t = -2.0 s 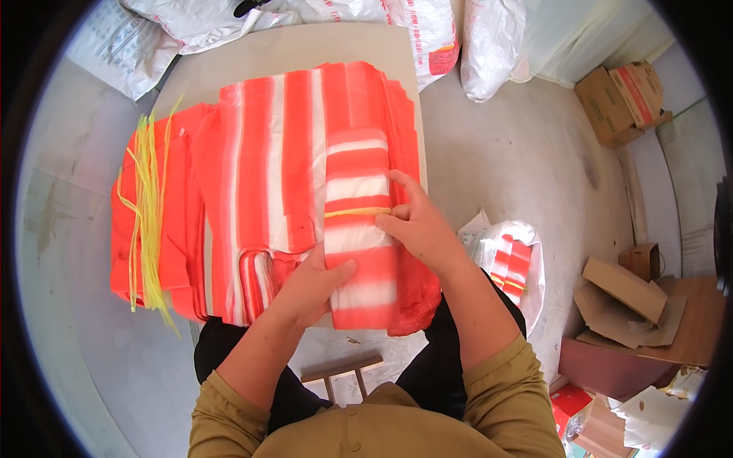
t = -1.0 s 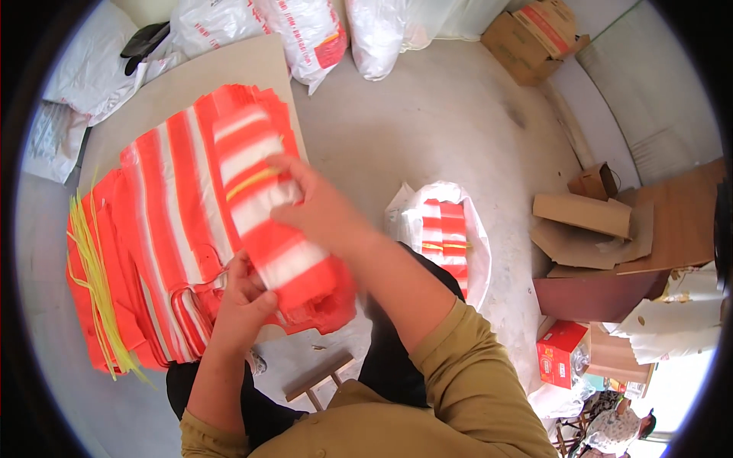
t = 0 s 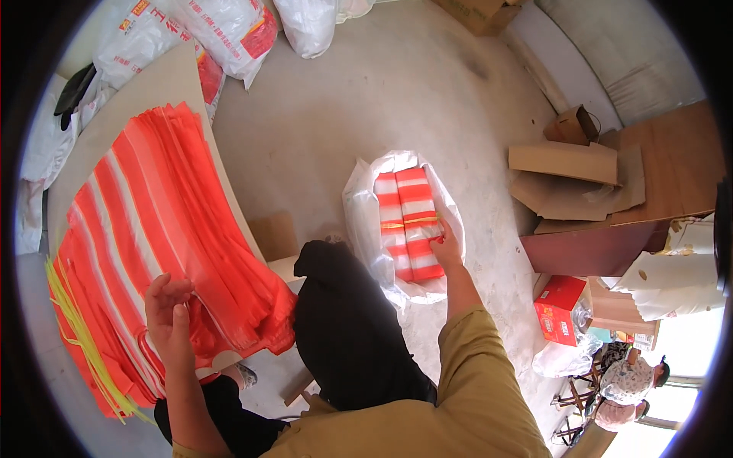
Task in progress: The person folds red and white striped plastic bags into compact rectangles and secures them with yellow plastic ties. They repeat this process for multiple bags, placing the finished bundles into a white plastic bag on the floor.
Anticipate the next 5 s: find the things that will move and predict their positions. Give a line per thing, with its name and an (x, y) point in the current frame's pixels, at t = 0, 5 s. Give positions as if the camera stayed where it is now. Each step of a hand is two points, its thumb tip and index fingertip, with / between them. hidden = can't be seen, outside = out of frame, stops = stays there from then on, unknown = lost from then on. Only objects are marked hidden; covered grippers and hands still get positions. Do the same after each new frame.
folded red and white striped bag bundle with yellow tie: (419, 223) (379, 215)
left hand: (179, 299)/(168, 274) (150, 312)/(149, 305)

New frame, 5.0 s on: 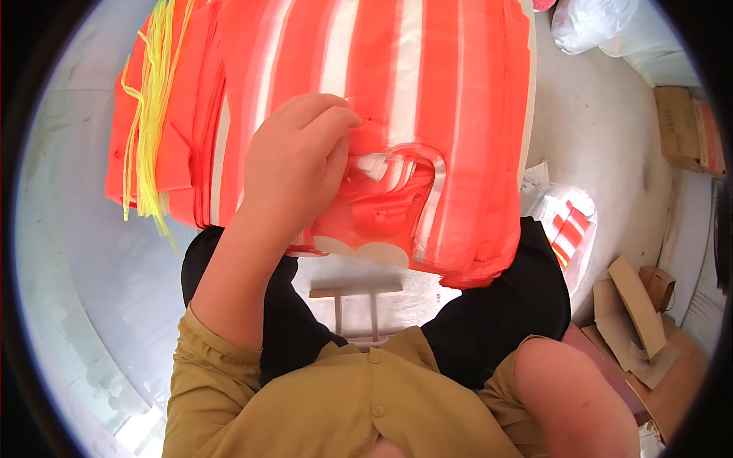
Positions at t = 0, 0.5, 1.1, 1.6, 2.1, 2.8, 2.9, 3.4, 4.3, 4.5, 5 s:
flat red and white striped plastic bags: (366, 74) (366, 74) (366, 74) (366, 74) (366, 74) (366, 74) (366, 74) (366, 74) (366, 74) (365, 33) (367, 35)
left hand: (336, 130)/(347, 122) (340, 130)/(351, 121) (347, 128)/(356, 109) (382, 159)/(357, 119) (323, 132)/(322, 113) (299, 123)/(296, 133) (295, 118)/(293, 128) (209, 103)/(226, 121) (215, 98)/(228, 94) (199, 102)/(218, 90) (217, 105)/(221, 79)

